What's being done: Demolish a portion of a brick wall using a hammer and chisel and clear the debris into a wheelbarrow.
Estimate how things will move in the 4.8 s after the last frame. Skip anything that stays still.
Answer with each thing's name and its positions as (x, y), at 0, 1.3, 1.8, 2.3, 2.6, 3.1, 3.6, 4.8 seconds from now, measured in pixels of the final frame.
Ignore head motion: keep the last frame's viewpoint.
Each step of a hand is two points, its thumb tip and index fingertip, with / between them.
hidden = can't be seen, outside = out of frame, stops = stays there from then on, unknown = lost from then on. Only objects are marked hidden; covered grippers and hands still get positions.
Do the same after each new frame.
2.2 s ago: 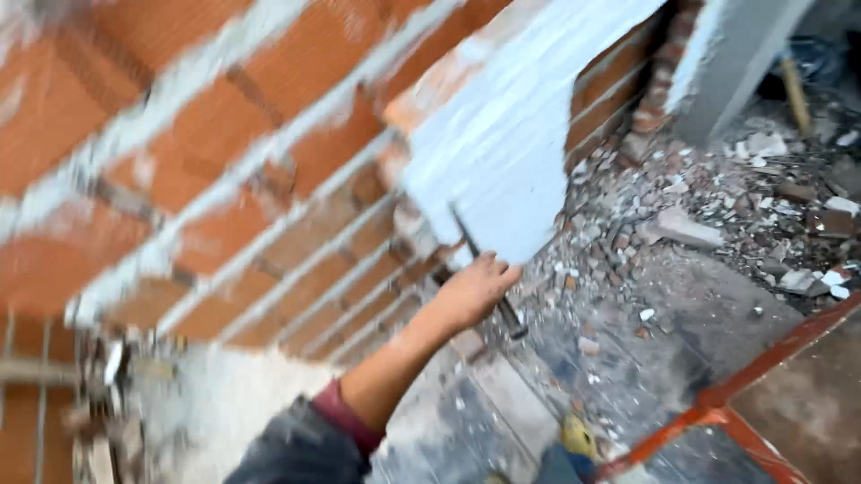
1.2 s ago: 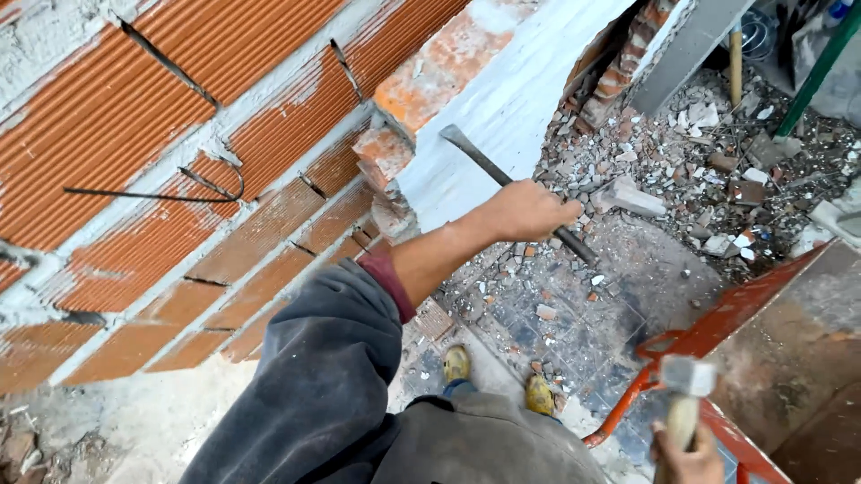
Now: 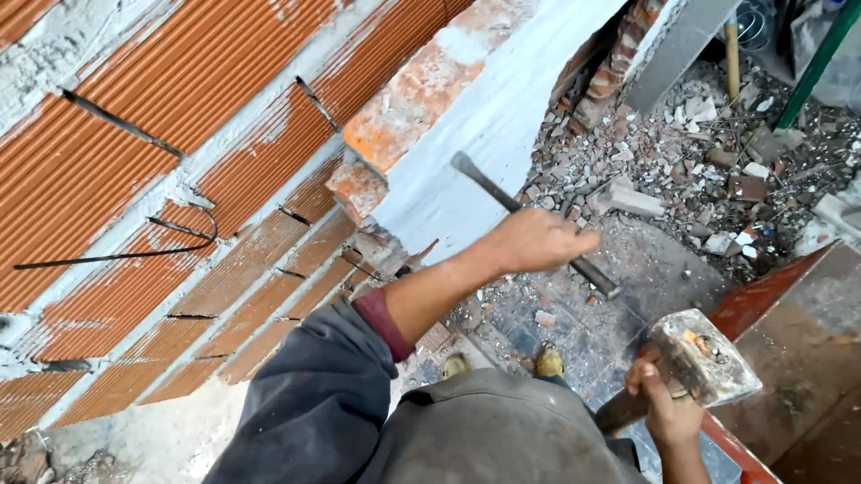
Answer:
steel flat chisel: (535, 226) (560, 160) (565, 157) (585, 156) (573, 155) (535, 190) (568, 162) (555, 149)
wooden-handled club hammer: (673, 379) (730, 301) (642, 282) (692, 296) (763, 312) (642, 306) (716, 334) (629, 263)
left hand: (582, 241)/(574, 243) (600, 172)/(602, 168) (617, 163)/(603, 167) (624, 166)/(615, 162) (620, 166)/(593, 179) (565, 192)/(568, 179) (603, 173)/(603, 173) (589, 165)/(598, 155)
right hand: (649, 366)/(641, 365) (702, 297)/(704, 285) (631, 275)/(627, 280) (676, 292)/(686, 326) (732, 308)/(710, 310) (621, 283)/(616, 280) (684, 328)/(678, 323) (606, 270)/(604, 296)

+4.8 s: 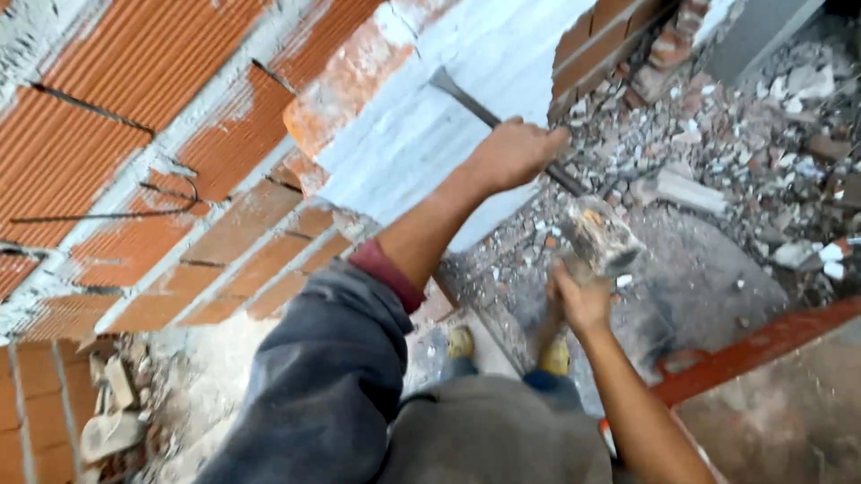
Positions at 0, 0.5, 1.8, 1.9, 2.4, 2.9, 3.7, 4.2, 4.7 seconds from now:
steel flat chisel: (514, 137) (508, 138) (620, 175) (670, 124) outside outside outside outside outside
wooden-handled club hammer: (581, 269) (588, 278) (812, 404) (837, 400) outside outside outside outside outside
left hand: (551, 157)/(560, 147) (550, 152)/(559, 142) (638, 209)/(637, 209) (688, 160)/(692, 156) outside outside outside outside outside
right hand: (554, 272)/(549, 299) (564, 264)/(564, 298) (782, 393)/(775, 395) (796, 384)/(788, 390) outside outside outside outside outside

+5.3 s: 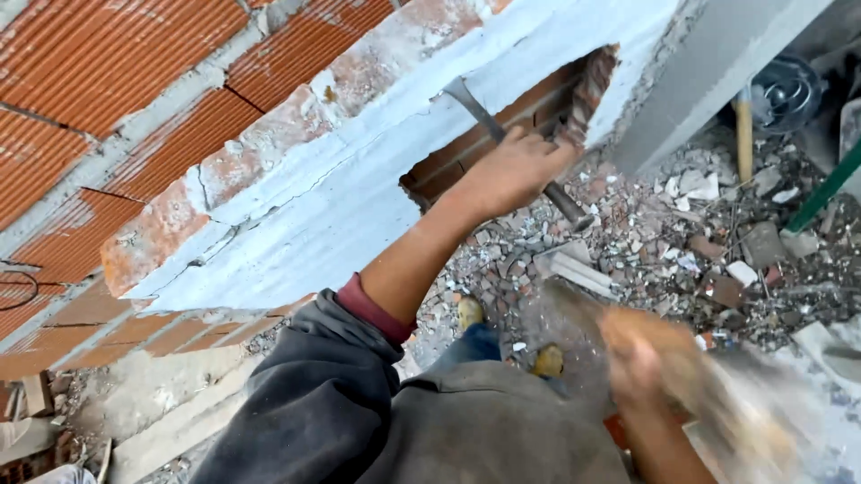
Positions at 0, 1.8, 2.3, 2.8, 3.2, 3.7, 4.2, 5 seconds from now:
steel flat chisel: (519, 155) (504, 151) (487, 159) (488, 169) (473, 176) (464, 187) (537, 257) outside
wooden-handled club hammer: (666, 370) (606, 318) (675, 399) (692, 429) (658, 436) (630, 398) (639, 359) outside
left hand: (555, 174)/(566, 157) (540, 173)/(544, 162) (515, 189)/(524, 192) (525, 197)/(518, 199) (512, 200)/(513, 201) (508, 240)/(505, 240) (544, 262)/(545, 266) (783, 37)/(780, 37)
right hand: (620, 326)/(616, 327) (592, 296)/(599, 282) (649, 399)/(651, 412) (665, 425)/(671, 441) (641, 447)/(653, 439) (639, 416)/(639, 403) (646, 373)/(645, 376) (854, 295)/(849, 300)

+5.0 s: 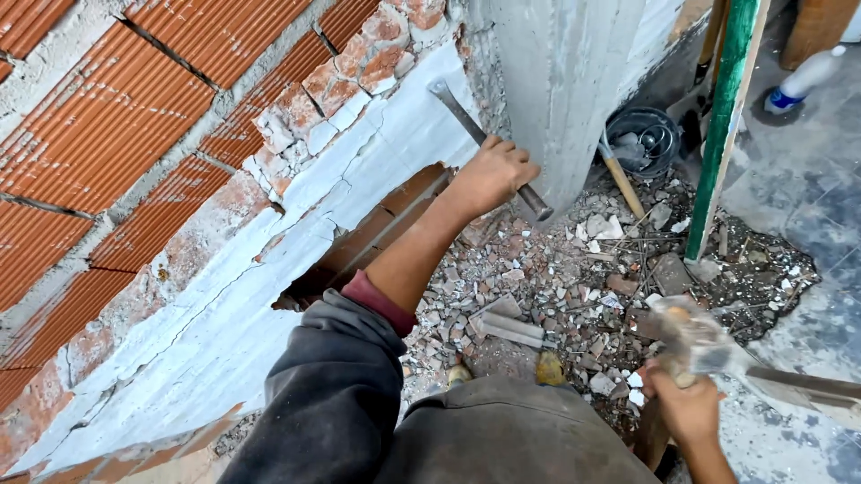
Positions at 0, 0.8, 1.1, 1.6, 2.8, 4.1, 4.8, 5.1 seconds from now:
steel flat chisel: (491, 151) (502, 133) (497, 133) (500, 132) (497, 143) (488, 154) (486, 140) (489, 147)
wooden-handled club hammer: (675, 376) (712, 308) (576, 239) (681, 305) (640, 281) (571, 275) (591, 262) (611, 271)
left hand: (522, 177)/(520, 177) (535, 140)/(538, 147) (533, 151)/(532, 156) (532, 139)/(530, 148) (536, 149)/(527, 156) (510, 166)/(513, 172) (521, 164)/(512, 172) (525, 160)/(516, 166)
right hand: (653, 372)/(653, 376) (660, 288)/(645, 305) (547, 241)/(551, 269) (683, 308)/(660, 293) (594, 263)/(584, 273) (555, 270)/(549, 268) (565, 274)/(562, 292) (571, 253)/(568, 274)

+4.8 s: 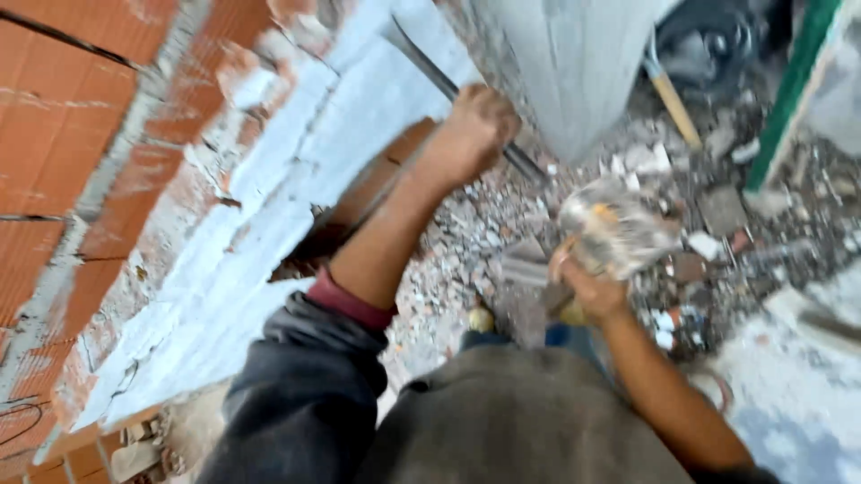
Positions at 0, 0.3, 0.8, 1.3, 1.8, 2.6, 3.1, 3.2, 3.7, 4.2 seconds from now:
steel flat chisel: (468, 108) (473, 116) (475, 97) (438, 147) (490, 214) (526, 73) (523, 71) (510, 62) (492, 42) (487, 86)
wooden-handled club hammer: (599, 253) (616, 276) (652, 298) (770, 376) (749, 347) (721, 376) (804, 419) (796, 418) (602, 230) (574, 239)
left hand: (514, 137)/(503, 146) (519, 131)/(508, 138) (521, 117)/(519, 123) (460, 198)/(457, 198) (511, 217)/(514, 217) (555, 108)/(549, 120) (559, 109)/(552, 121) (552, 107)/(549, 115) (548, 83)/(536, 87) (536, 95)/(517, 92)
right hand: (566, 268)/(562, 286) (569, 253)/(565, 276) (622, 292)/(617, 321) (759, 355)/(749, 353) (725, 339)/(727, 331) (695, 367)/(687, 365) (748, 396)/(744, 390) (738, 399)/(739, 391) (570, 253)/(578, 242) (539, 229)/(554, 206)

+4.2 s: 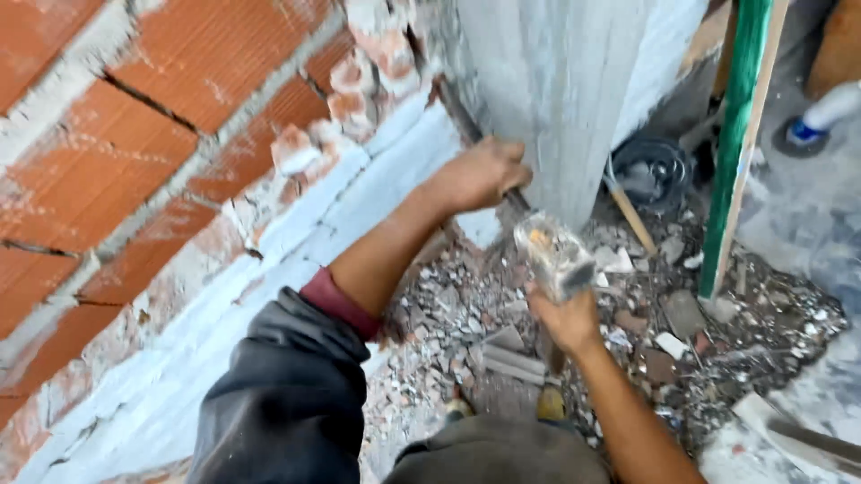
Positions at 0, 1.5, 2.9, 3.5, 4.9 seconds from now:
steel flat chisel: (484, 155) (444, 357) outside outside outside
wooden-handled club hammer: (556, 285) (674, 460) outside outside outside
left hand: (524, 164)/(509, 161) (451, 366)/(445, 366) (408, 389)/(407, 383) (429, 459)/(434, 452) outside
right hand: (526, 275)/(538, 255) (642, 471)/(665, 475) outside outside outside

